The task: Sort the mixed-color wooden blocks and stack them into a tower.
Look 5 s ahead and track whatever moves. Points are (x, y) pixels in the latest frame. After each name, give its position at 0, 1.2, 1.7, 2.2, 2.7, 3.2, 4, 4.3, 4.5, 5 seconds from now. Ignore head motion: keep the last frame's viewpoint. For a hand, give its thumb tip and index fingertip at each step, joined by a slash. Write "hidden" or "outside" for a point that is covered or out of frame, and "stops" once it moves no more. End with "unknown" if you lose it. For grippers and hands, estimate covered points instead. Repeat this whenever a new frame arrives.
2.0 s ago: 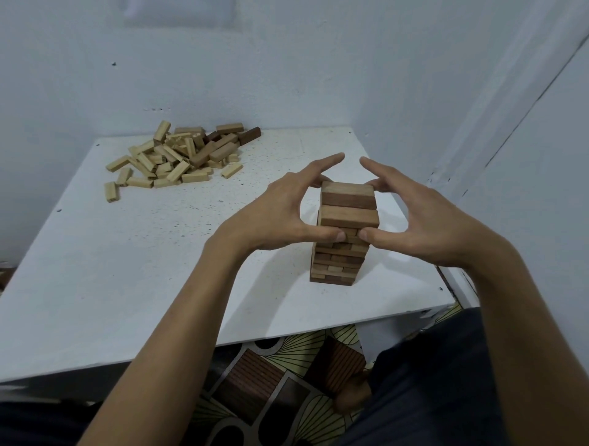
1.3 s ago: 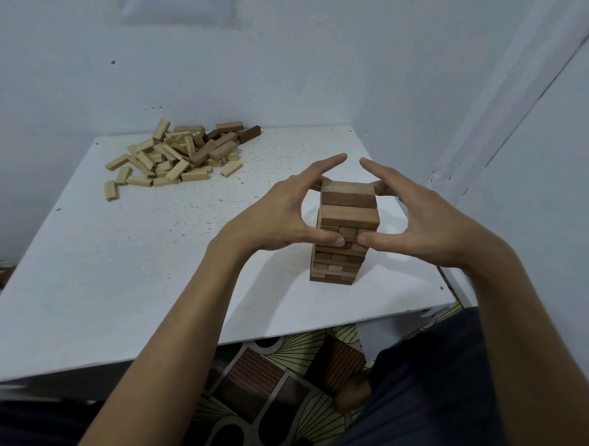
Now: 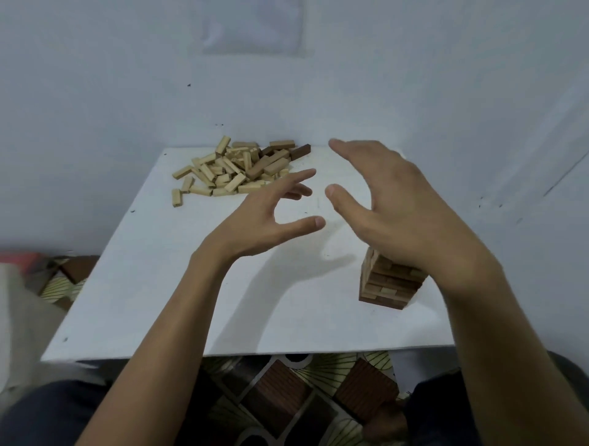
brown wooden block: hidden hidden (251, 166) (235, 206) (248, 254) (251, 264) (250, 270) (250, 272) stops
pair of brown wooden blocks: hidden (268, 168) (272, 173) (259, 233) (263, 268) (269, 261) (268, 271) stops
left hand: (324, 217)/(316, 170) (253, 173)/(248, 173) (242, 173)/(241, 172) (222, 211)/(224, 208) (235, 259)/(239, 255) (247, 287)/(259, 255) (259, 289)/(263, 242) (261, 290)/(263, 243) (261, 291)/(262, 242) (261, 293)/(258, 238)
right hand: (332, 181)/(330, 132) (274, 163)/(264, 152) (275, 182)/(279, 165) (266, 238)/(263, 218) (274, 269)/(262, 245) (279, 271)/(261, 249) (272, 286)/(261, 252) (268, 289)/(259, 253) (267, 290)/(259, 249) (265, 290)/(256, 247)

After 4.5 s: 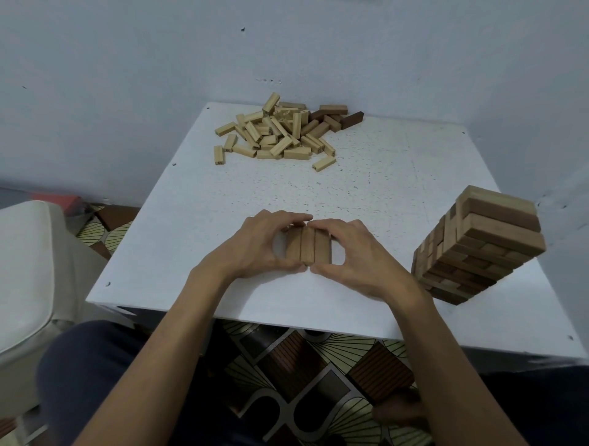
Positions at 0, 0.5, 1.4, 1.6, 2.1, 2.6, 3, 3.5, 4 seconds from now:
brown wooden block: (294, 245) (292, 245) (312, 222) (344, 206) (487, 189) (499, 200) (491, 203) stops
pair of brown wooden blocks: (315, 246) (313, 246) (341, 224) (376, 211) (526, 195) (537, 208) (527, 211) stops
left hand: (305, 264)/(311, 213) (305, 266)/(308, 208) (324, 253)/(333, 161) (356, 240)/(368, 138) (499, 225)/(522, 118) (510, 232)/(535, 137) (505, 237)/(531, 142) (496, 166)/(474, 139) (491, 170)/(478, 152)
right hand: (312, 264)/(308, 220) (310, 264)/(305, 217) (331, 250)/(328, 177) (365, 237)/(365, 154) (518, 224)/(519, 136) (526, 235)/(531, 151) (517, 237)/(522, 155) outside/(585, 163) outside/(567, 175)

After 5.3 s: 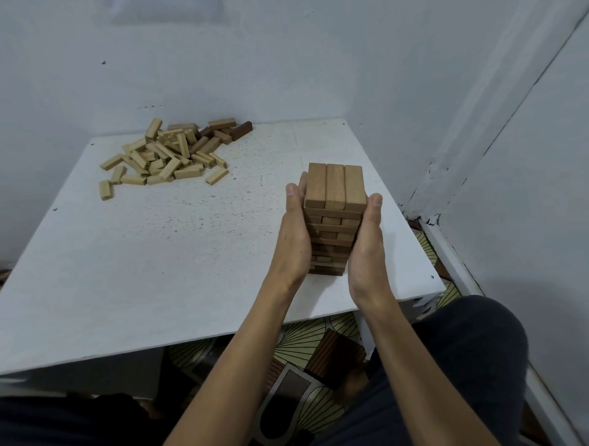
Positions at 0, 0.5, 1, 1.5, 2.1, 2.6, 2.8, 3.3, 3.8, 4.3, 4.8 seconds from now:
left hand: (293, 185)/(319, 177) (287, 201)/(327, 199) (290, 193)/(313, 194) (338, 223)/(306, 140) (333, 219)/(310, 134) (331, 229)/(312, 142) (330, 231)/(313, 144) (328, 232)/(311, 146) (330, 230)/(313, 145) (330, 227)/(312, 144) (329, 216)/(307, 136)
right hand: (371, 193)/(344, 182) (372, 212)/(333, 198) (378, 205)/(348, 199) (347, 224)/(360, 154) (343, 223)/(345, 181) (341, 224)/(343, 179) (339, 232)/(340, 185) (340, 235)/(338, 188) (339, 234)/(338, 187) (341, 230)/(340, 182) (345, 219)/(345, 176)

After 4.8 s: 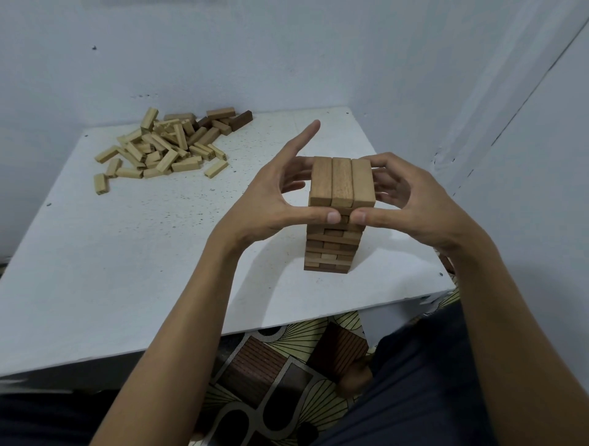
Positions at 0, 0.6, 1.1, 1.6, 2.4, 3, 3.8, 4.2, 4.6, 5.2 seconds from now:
dark brown and tan block pair: hidden hidden hidden hidden hidden (215, 121) (158, 207) (162, 225) (182, 246) (183, 257)
tan wooden block: hidden hidden hidden hidden (223, 125) (233, 129) (197, 206) (199, 250) (201, 250) (203, 257)
left hand: (335, 213)/(312, 127) (333, 214)/(310, 131) (229, 140)/(229, 109) (188, 118)/(184, 117) (215, 124)/(207, 131) (218, 125)/(216, 118) (161, 218)/(162, 210) (164, 239)/(168, 218) (175, 267)/(183, 236) (189, 277)/(185, 243)
right hand: (353, 216)/(352, 170) (367, 200)/(368, 140) (260, 60)/(258, 33) (214, 102)/(213, 97) (227, 124)/(228, 123) (232, 129)/(246, 129) (209, 215)/(208, 206) (225, 250)/(206, 243) (197, 259)/(191, 236) (201, 276)/(188, 234)

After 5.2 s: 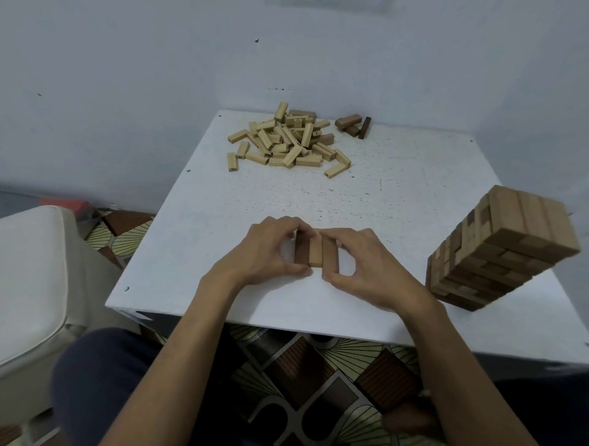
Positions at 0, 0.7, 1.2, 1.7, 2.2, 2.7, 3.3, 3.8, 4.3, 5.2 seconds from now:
dark brown and tan block pair: (309, 249) (309, 251) (309, 250) (352, 237) (538, 193) (549, 194) (346, 240) (326, 264) (327, 265) (335, 266)
tan wooden block: (329, 255) (330, 252) (332, 252) (388, 241) outside outside (372, 242) (349, 269) (348, 269) (338, 249)
left hand: (311, 269)/(313, 236) (315, 273)/(313, 225) (316, 274)/(313, 215) (359, 274)/(364, 184) (553, 234)/(553, 137) (547, 229)/(549, 163) (350, 269)/(347, 220) (335, 291)/(331, 248) (302, 247)/(351, 247) (320, 281)/(329, 248)
right hand: (325, 272)/(319, 229) (316, 273)/(317, 219) (319, 275)/(317, 213) (361, 278)/(362, 170) (569, 242)/(551, 128) (564, 234)/(570, 157) (350, 268)/(354, 219) (334, 288)/(338, 270) (314, 293)/(337, 275) (348, 280)/(341, 256)

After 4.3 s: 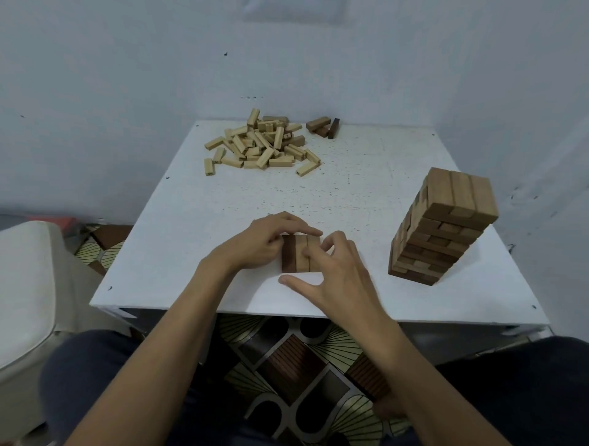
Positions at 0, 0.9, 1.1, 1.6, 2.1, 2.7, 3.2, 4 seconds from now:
dark brown and tan block pair: (295, 253) (305, 254) (306, 253) (306, 253) (305, 253) (305, 252) (305, 252) (311, 223)
tan wooden block: (315, 255) (306, 238) (306, 238) (307, 237) (306, 236) (305, 237) (304, 236) (310, 203)
left hand: (273, 239)/(318, 235) (290, 268)/(299, 238) (292, 268)/(291, 226) (292, 266)/(281, 225) (294, 264)/(282, 223) (293, 267)/(282, 223) (296, 266)/(290, 211) (294, 238)/(293, 154)
right hand: (283, 278)/(305, 262) (316, 266)/(310, 244) (312, 265)/(320, 222) (310, 263)/(334, 227) (312, 264)/(333, 229) (312, 263)/(331, 227) (314, 268)/(317, 217) (319, 237)/(321, 173)

